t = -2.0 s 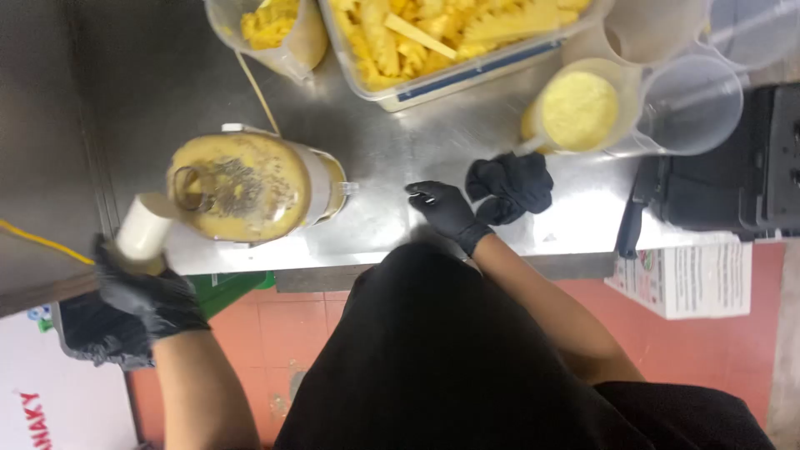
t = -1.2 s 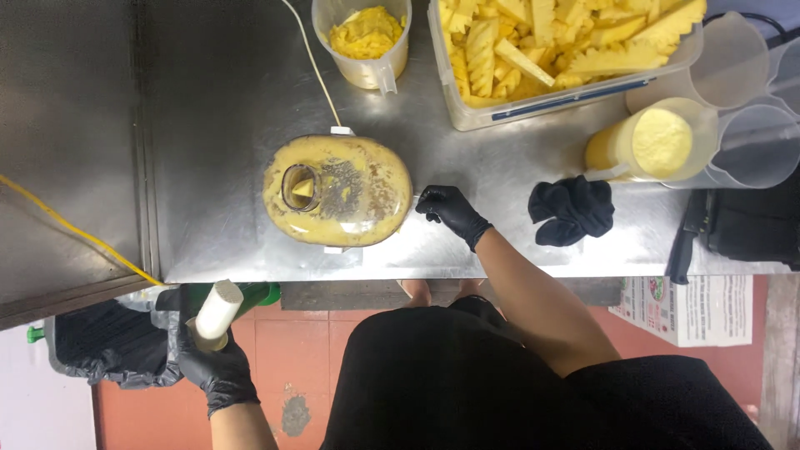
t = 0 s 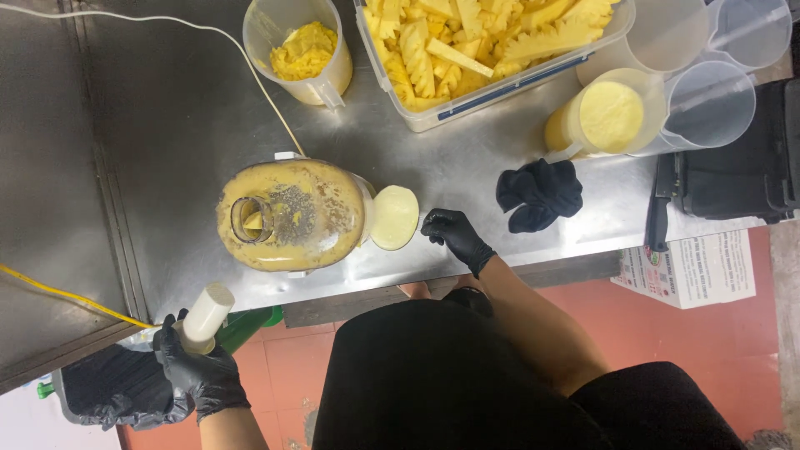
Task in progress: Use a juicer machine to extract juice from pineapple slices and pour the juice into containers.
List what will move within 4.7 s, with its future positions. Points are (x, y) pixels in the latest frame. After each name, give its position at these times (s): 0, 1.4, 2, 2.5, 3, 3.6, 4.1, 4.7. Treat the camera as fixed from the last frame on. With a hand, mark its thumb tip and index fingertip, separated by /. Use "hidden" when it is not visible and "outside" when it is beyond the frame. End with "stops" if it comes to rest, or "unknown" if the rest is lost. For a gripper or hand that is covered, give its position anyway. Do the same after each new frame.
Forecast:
white cylindrical juicer pusher: (205, 316) hidden hidden hidden hidden (197, 276) (209, 230) (264, 210)
clear juice collection cup: (394, 216) (618, 93) (654, 74) (751, 71) outside outside (478, 153) (401, 203)
right hand: (425, 230)/(425, 231) (616, 145)/(601, 147) (652, 136)/(643, 138) (714, 138)/(707, 131) outside outside (520, 174)/(512, 175) (411, 176)/(416, 169)

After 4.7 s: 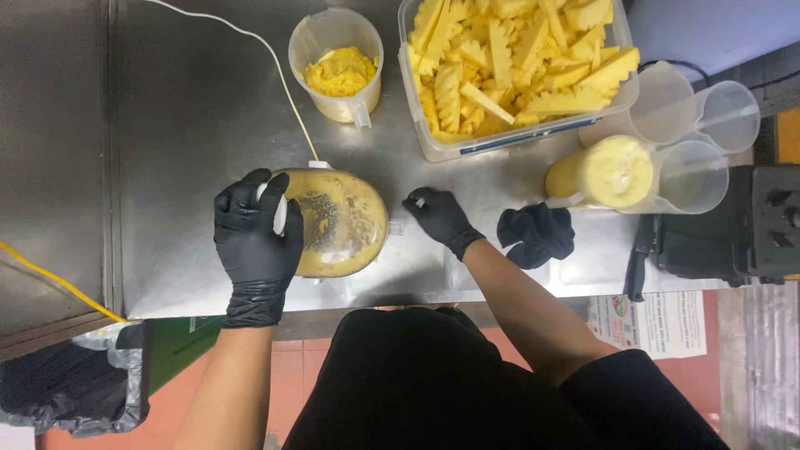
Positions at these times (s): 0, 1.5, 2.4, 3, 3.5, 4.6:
white cylindrical juicer pusher: (272, 207) (268, 211) (279, 205) (202, 232) (259, 214) (254, 221)
narrow pineapple slice: hidden hidden (434, 115) (279, 209) hidden hidden
left hand: (290, 203)/(285, 175) (283, 203)/(272, 174) (293, 204)/(290, 181) (215, 226)/(190, 201) (277, 218)/(274, 194) (267, 219)/(263, 197)
right hand: (407, 202)/(412, 196) (439, 135)/(454, 122) (435, 131)/(438, 105) (292, 212)/(284, 186) (471, 77)/(478, 46) (408, 131)/(420, 109)

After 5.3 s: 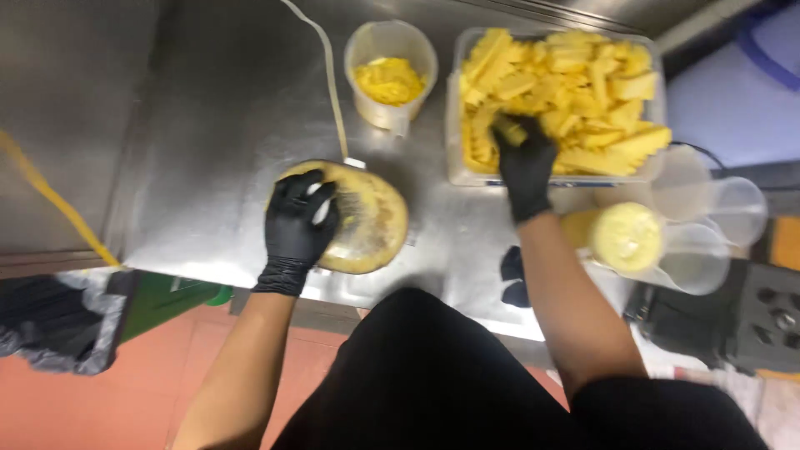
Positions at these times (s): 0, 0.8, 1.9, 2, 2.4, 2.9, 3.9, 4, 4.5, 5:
white cylindrical juicer pusher: (318, 204) (301, 208) (306, 215) (299, 217) (180, 220) (193, 211) (271, 203) stops
long serrated pineapple slice: (592, 161) (592, 161) (561, 176) (454, 200) (209, 223) hidden hidden hidden hidden hidden
long pineapple wedge: hidden hidden hidden hidden hidden hidden hidden hidden (492, 90) (397, 185)
left hand: (329, 202)/(331, 184) (311, 202)/(314, 187) (317, 218)/(319, 197) (310, 217)/(313, 195) (205, 213)/(189, 186) (210, 205)/(195, 178) (286, 206)/(289, 188) stops
right hand: (492, 131)/(498, 118) (487, 189)/(486, 165) (539, 181)/(553, 160) (474, 191)/(482, 163) (279, 224)/(265, 204) (290, 210)/(282, 165) (453, 72)/(487, 33) (451, 73)/(482, 29) (495, 82)/(500, 61) (395, 176)/(386, 159)

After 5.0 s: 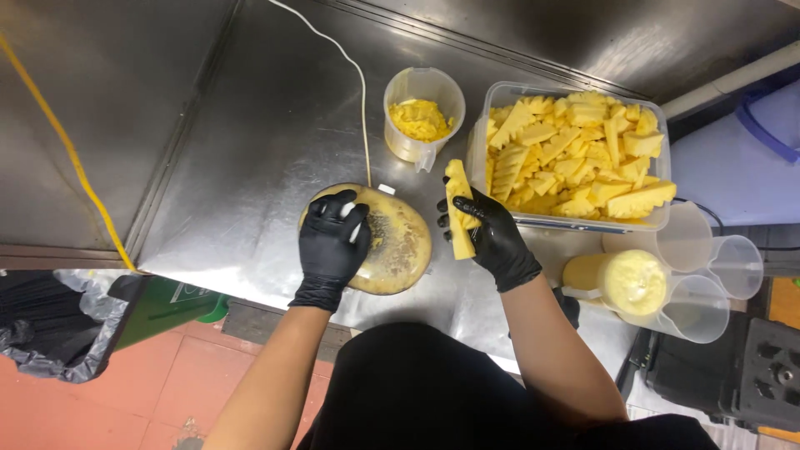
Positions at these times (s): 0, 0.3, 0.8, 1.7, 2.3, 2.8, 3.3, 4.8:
white cylindrical juicer pusher: (351, 221) (347, 223) (341, 221) (300, 208) (342, 218) (289, 194) (337, 198) (470, 212)
long pineapple wedge: (459, 210) (461, 242) (416, 244) (405, 207) (476, 269) (344, 224) hidden hidden
left hand: (365, 223)/(367, 208) (360, 226)/(362, 212) (352, 224)/(355, 208) (311, 199)/(309, 178) (356, 222)/(359, 208) (310, 198)/(314, 176) (353, 206)/(356, 178) (288, 224)/(282, 232)
right hand: (460, 202)/(449, 186) (463, 231)/(451, 214) (408, 262)/(401, 241) (354, 206)/(377, 215) (468, 282)/(454, 254) (355, 230)/(349, 217) (378, 170)/(372, 158) (470, 213)/(483, 173)

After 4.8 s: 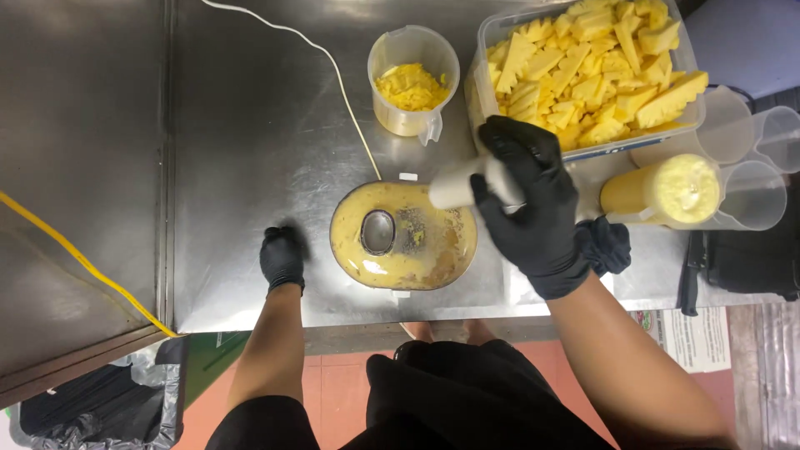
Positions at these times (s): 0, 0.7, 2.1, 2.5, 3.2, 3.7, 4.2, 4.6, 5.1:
white cylindrical juicer pusher: (475, 185) (487, 195) (397, 247) (416, 247) (400, 250) (362, 270) (373, 243) (381, 246) (388, 247)
left hand: (289, 228)/(285, 237) (316, 228)/(297, 208) (379, 254)/(366, 232) (432, 252)/(430, 228) (416, 249)/(395, 224) (373, 254)/(343, 234) (394, 241)/(387, 214) (400, 248)/(393, 221) (406, 243)/(397, 220)
right hand: (475, 184)/(480, 136) (505, 187)/(510, 151) (411, 257)/(398, 227) (547, 79)/(570, 61) (487, 194)/(489, 149) (406, 258)/(386, 245) (559, 89)/(541, 66) (570, 93)/(541, 87) (580, 77)/(586, 30)

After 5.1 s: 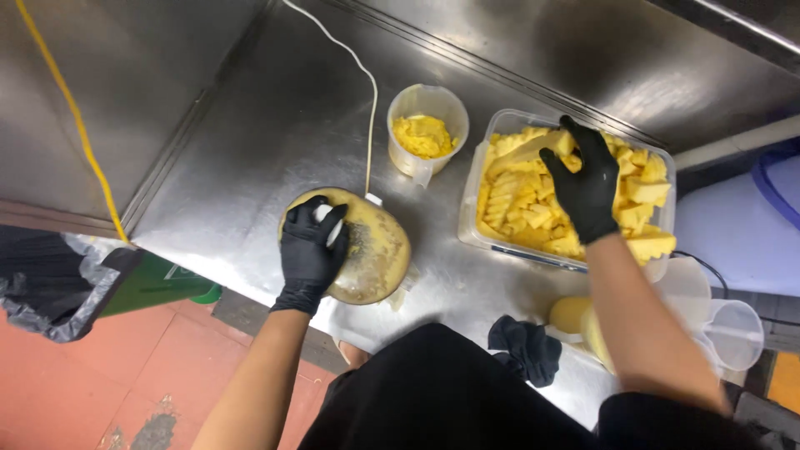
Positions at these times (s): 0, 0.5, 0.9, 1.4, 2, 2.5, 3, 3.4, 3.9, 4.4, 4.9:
white cylindrical juicer pusher: (329, 222) (283, 192) (317, 205) (319, 207) (322, 202) (280, 189) (324, 198) (324, 205) (325, 208) (277, 206) (272, 203)
tapered pineapple slice: (535, 149) (333, 218) hidden hidden hidden hidden hidden hidden hidden hidden hidden
slender pineapple slice: hidden hidden hidden hidden (553, 160) (334, 207) hidden hidden hidden hidden hidden
broad serrated pineapple slice: hidden hidden hidden hidden hidden (593, 145) (593, 145) (596, 137) (598, 127) (340, 188) (337, 199)
left hand: (345, 227)/(345, 203) (309, 197)/(305, 165) (335, 207)/(336, 180) (336, 215)/(339, 193) (335, 211)/(340, 188) (308, 193)/(301, 163) (340, 204)/(345, 183) (341, 218)/(343, 194) (342, 218)/(344, 194) (303, 211)/(298, 181) (294, 209)/(287, 180)
right hand: (533, 159)/(545, 124) (332, 229)/(339, 191) (395, 221)/(399, 196) (569, 160)/(589, 136) (567, 155)/(584, 124) (331, 209)/(340, 172) (524, 175)/(534, 154) (569, 165)/(568, 139) (573, 150)/(596, 126) (346, 203)/(355, 169) (353, 205)/(356, 178)

